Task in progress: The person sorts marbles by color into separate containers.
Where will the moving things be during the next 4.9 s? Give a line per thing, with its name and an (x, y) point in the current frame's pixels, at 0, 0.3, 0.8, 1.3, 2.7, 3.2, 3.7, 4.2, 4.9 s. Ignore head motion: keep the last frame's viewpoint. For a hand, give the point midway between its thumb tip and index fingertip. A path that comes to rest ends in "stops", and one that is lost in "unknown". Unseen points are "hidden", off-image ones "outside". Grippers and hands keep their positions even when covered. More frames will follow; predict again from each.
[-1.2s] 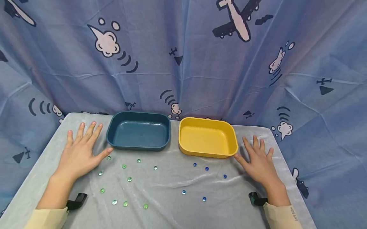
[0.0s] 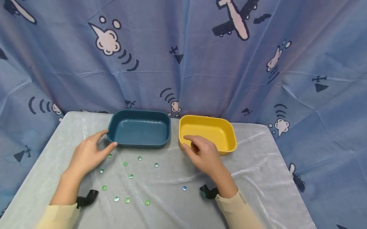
green glass marble: (156, 165) (156, 165) (156, 164) (155, 164) (155, 148) (156, 134) (157, 129) (159, 139) (159, 139)
right hand: (189, 143) (171, 151) (158, 159) (159, 165) (159, 150) (161, 137) (163, 132) (164, 133) (156, 137)

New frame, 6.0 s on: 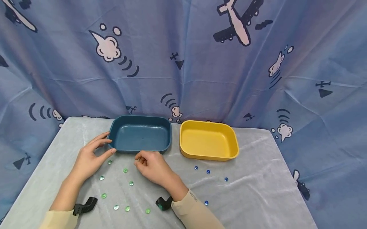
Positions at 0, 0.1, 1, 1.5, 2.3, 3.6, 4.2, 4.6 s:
green glass marble: hidden hidden (139, 163) (138, 162) (137, 161) (155, 142) (159, 138) (155, 149)
right hand: (141, 162) (141, 162) (143, 164) (144, 164) (142, 163) (159, 143) (164, 139) (165, 139)

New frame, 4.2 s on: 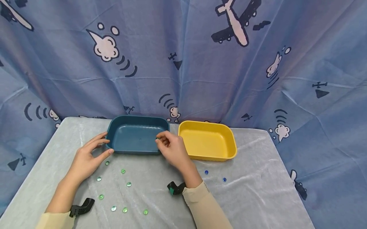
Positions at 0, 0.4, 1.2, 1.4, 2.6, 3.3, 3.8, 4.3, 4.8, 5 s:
green glass marble: (157, 138) (154, 150) stops
right hand: (163, 140) (163, 140) (161, 141) (158, 141) (132, 163) (128, 169) stops

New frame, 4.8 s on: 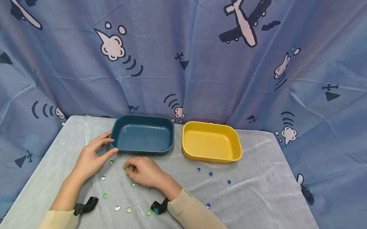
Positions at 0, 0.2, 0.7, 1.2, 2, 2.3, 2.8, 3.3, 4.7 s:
green glass marble: (127, 169) (126, 169) (127, 162) (139, 150) (153, 139) (155, 140) (127, 129) stops
right hand: (132, 170) (131, 169) (133, 163) (144, 152) (158, 140) (158, 141) (158, 141) (147, 151) (117, 166)

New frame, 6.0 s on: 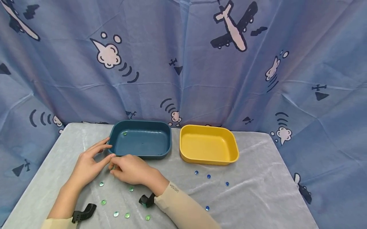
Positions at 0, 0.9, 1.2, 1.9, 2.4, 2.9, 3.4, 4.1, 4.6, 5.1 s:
green glass marble: (112, 167) (120, 152) (129, 144) (144, 134) (151, 132) (121, 147) stops
right hand: (117, 171) (124, 154) (132, 147) (149, 136) (155, 134) (154, 135) (142, 141) (118, 160) (112, 170) (107, 179)

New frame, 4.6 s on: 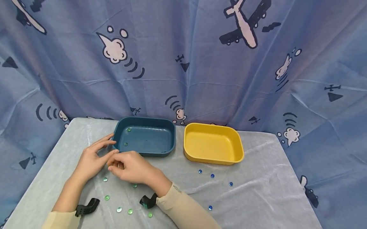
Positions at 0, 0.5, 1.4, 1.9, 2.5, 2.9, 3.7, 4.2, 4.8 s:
green glass marble: (105, 179) (105, 179) (105, 180) (105, 179) (106, 178) (107, 176) (119, 152) (134, 142) (146, 135)
right hand: (116, 167) (111, 176) (110, 180) (110, 180) (111, 179) (113, 177) (124, 154) (138, 143) (150, 137)

